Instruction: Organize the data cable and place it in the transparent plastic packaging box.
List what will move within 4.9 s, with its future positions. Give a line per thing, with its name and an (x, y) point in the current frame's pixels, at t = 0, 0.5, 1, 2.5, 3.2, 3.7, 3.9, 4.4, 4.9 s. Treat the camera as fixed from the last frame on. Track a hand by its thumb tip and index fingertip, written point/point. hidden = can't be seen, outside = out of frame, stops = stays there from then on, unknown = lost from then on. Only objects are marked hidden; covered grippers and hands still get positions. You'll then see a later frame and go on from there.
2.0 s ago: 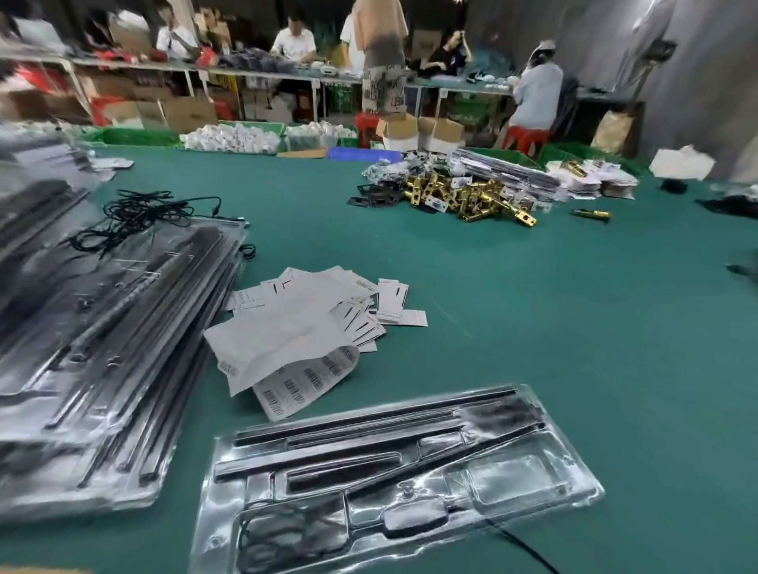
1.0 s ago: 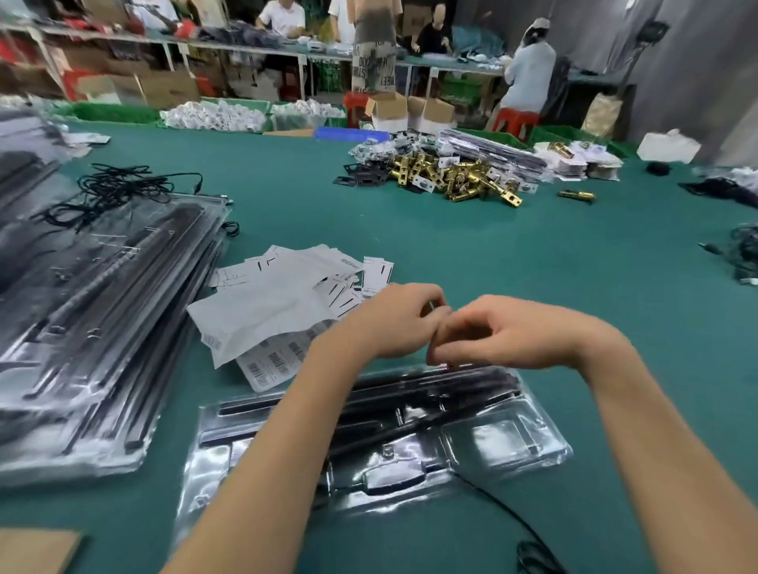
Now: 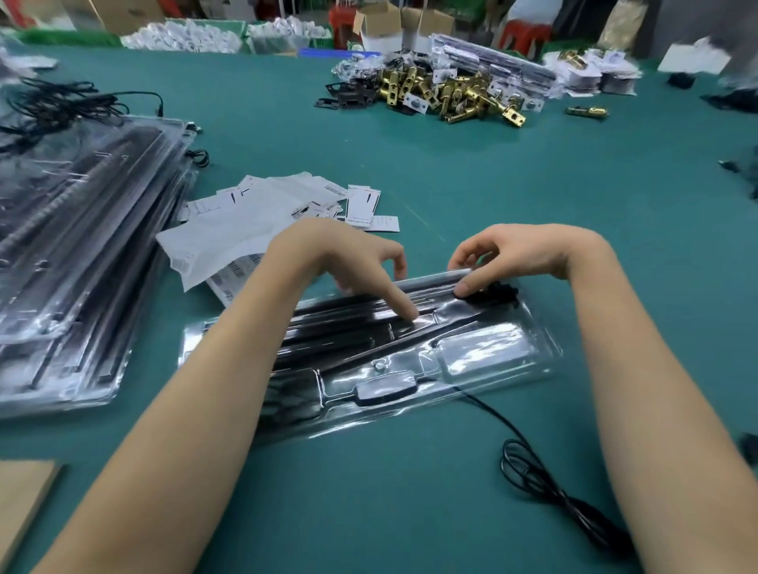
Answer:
clear plastic packaging tray with black rods: (373, 349) (388, 281) (361, 191) (468, 167) stops
black USB data cable: (547, 488) (547, 488) (547, 488) (365, 237) (391, 211) (397, 218) (402, 220) (409, 230) (403, 236)
left hand: (417, 318)/(399, 285) (410, 245)/(378, 223) (364, 145)/(371, 176) (382, 244)/(399, 247) (391, 215)/(397, 210) (395, 227)/(409, 222) (396, 232)/(404, 226) (406, 250)/(409, 242) (422, 256)/(435, 252)
right hand: (451, 296)/(449, 285) (471, 207)/(482, 185) (424, 200)/(401, 139) (473, 223)/(473, 270) (419, 240)/(416, 254) (413, 228)/(403, 239) (429, 241)/(426, 258) (472, 189)/(467, 181) (402, 211)/(403, 217)

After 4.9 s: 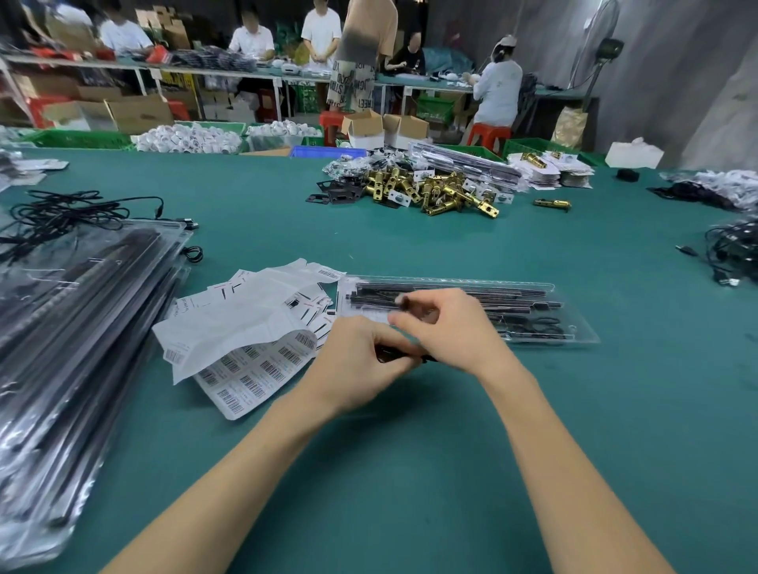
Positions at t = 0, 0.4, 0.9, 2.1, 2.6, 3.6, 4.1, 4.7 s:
black USB data cable: (397, 353) (399, 339) (409, 330) (421, 346) (405, 354) (430, 337) (422, 343) (417, 330)
left hand: (415, 357)/(427, 352) (420, 343)/(414, 335) (403, 327)/(391, 329) (425, 340)/(412, 338) (424, 358)/(418, 352) (424, 337)/(415, 337) (418, 331)/(413, 331) (406, 334)/(415, 314)
right hand: (392, 311)/(394, 317) (424, 324)/(408, 345) (420, 324)/(412, 315) (413, 400)/(405, 394) (393, 342)/(394, 343) (425, 311)/(430, 348) (426, 323)/(403, 327) (419, 310)/(415, 321)

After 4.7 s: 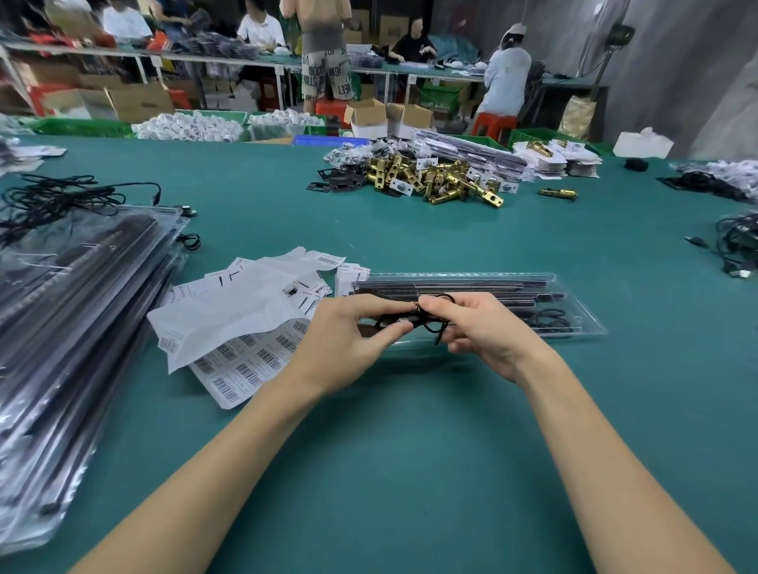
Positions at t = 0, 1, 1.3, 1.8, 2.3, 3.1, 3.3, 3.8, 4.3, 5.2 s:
clear plastic packaging tray with black rods: (474, 292) (474, 292) (474, 292) (472, 305) (464, 305) stops
black USB data cable: (417, 320) (410, 328) (414, 330) (405, 329) (400, 335) (391, 328) (385, 325) (396, 330) (413, 325) (399, 339)
left hand: (405, 322)/(415, 302) (388, 315)/(385, 320) (390, 313)/(386, 312) (350, 345)/(358, 310) (336, 331)/(345, 330) (352, 299)/(347, 313) (369, 316)/(374, 311) (393, 321)/(405, 314) (391, 319)/(393, 325) (385, 333)/(396, 325)
right hand: (420, 298)/(416, 310) (417, 339)/(414, 314) (412, 340)/(401, 308) (415, 331)/(407, 315) (417, 339)/(408, 322) (406, 323)/(405, 320) (407, 316)/(408, 319) (409, 332)/(408, 327) (453, 357)/(443, 332) (406, 382)/(416, 336)

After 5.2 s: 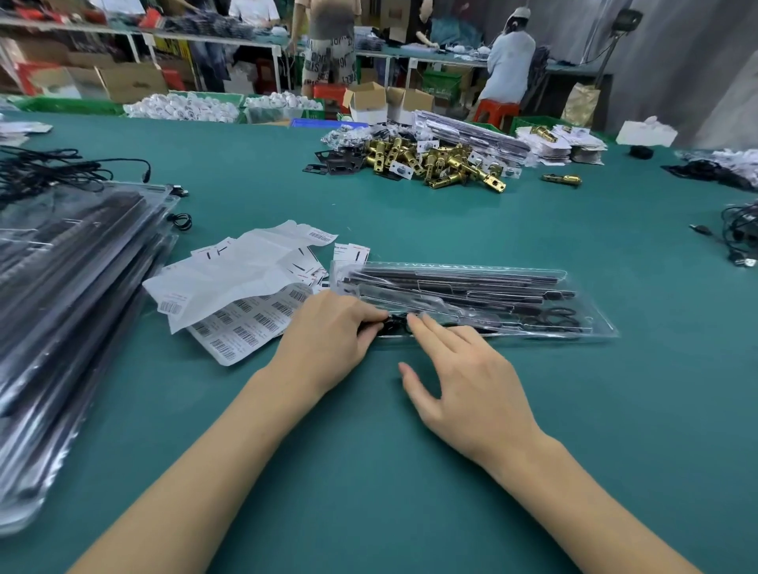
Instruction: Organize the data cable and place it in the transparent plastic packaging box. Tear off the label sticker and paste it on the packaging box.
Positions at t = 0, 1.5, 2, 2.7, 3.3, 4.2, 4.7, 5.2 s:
left hand: (383, 317)/(394, 309) (385, 349)/(403, 297) (389, 346)/(400, 296) (396, 354)/(409, 306) (418, 359)/(406, 310) (404, 354)/(396, 346) (406, 355)/(399, 342) (413, 353)/(404, 318)
right hand: (403, 368)/(415, 320) (383, 373)/(418, 309) (390, 374)/(419, 307) (405, 369)/(409, 311) (425, 374)/(403, 343) (290, 286)/(297, 279) (312, 298)/(282, 283) (325, 256)/(332, 254)

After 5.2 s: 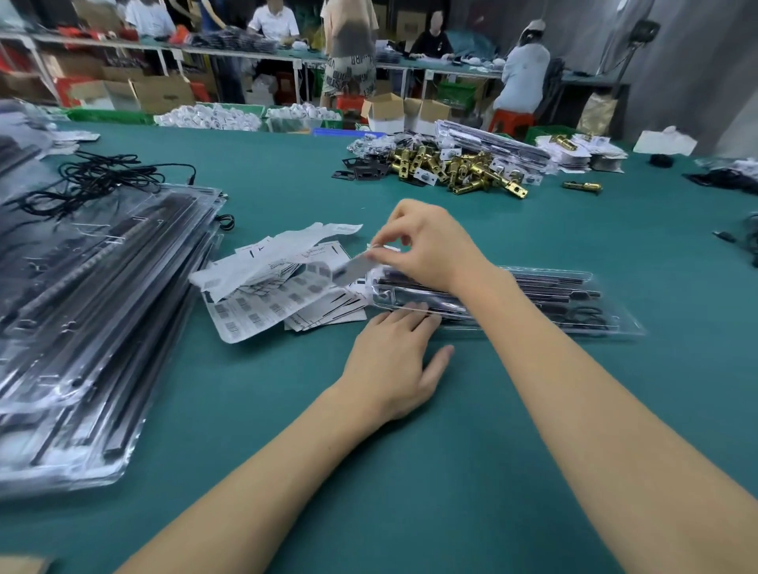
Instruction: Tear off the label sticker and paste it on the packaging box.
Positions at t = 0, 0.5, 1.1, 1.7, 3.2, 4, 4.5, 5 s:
small white printed label: (358, 266) (439, 319) (423, 310) (437, 307) (423, 315) (417, 307) (422, 310) (424, 310)
left hand: (448, 343)/(438, 312) (443, 345)/(433, 318) (445, 339)/(438, 318) (444, 343)/(439, 323) (426, 318)/(432, 336) (423, 306)/(411, 347) (437, 323)/(433, 327) (440, 327)/(435, 326)
right hand: (366, 252)/(372, 250) (479, 336)/(472, 329) (460, 337)/(442, 318) (467, 326)/(461, 323) (455, 327)/(443, 315) (474, 319)/(455, 314) (457, 317)/(458, 296) (460, 318)/(456, 308)

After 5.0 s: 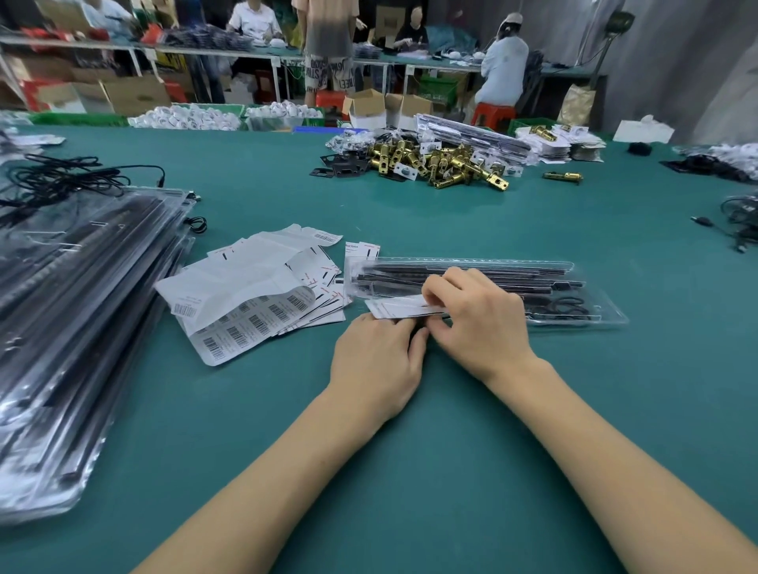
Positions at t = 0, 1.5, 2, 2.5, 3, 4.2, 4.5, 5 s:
clear plastic packaging tray with black rods: (491, 286) (491, 286) (491, 286) (491, 286) (484, 287) (489, 270) (491, 271) (484, 287)
small white printed label: (404, 308) (401, 303) (399, 305) (403, 306) (407, 307) (419, 302) (424, 296) (422, 306)
left hand: (421, 325)/(416, 323) (403, 339)/(417, 309) (403, 343)/(422, 295) (371, 302)/(362, 310) (359, 308)/(354, 316) (361, 301)/(367, 298) (369, 293)/(369, 296) (369, 318)/(370, 311)
right hand: (441, 314)/(437, 305) (422, 319)/(409, 304) (419, 317)/(403, 303) (419, 323)/(403, 309) (410, 345)/(404, 313) (438, 323)/(463, 282) (444, 323)/(464, 284) (448, 329)/(453, 302)

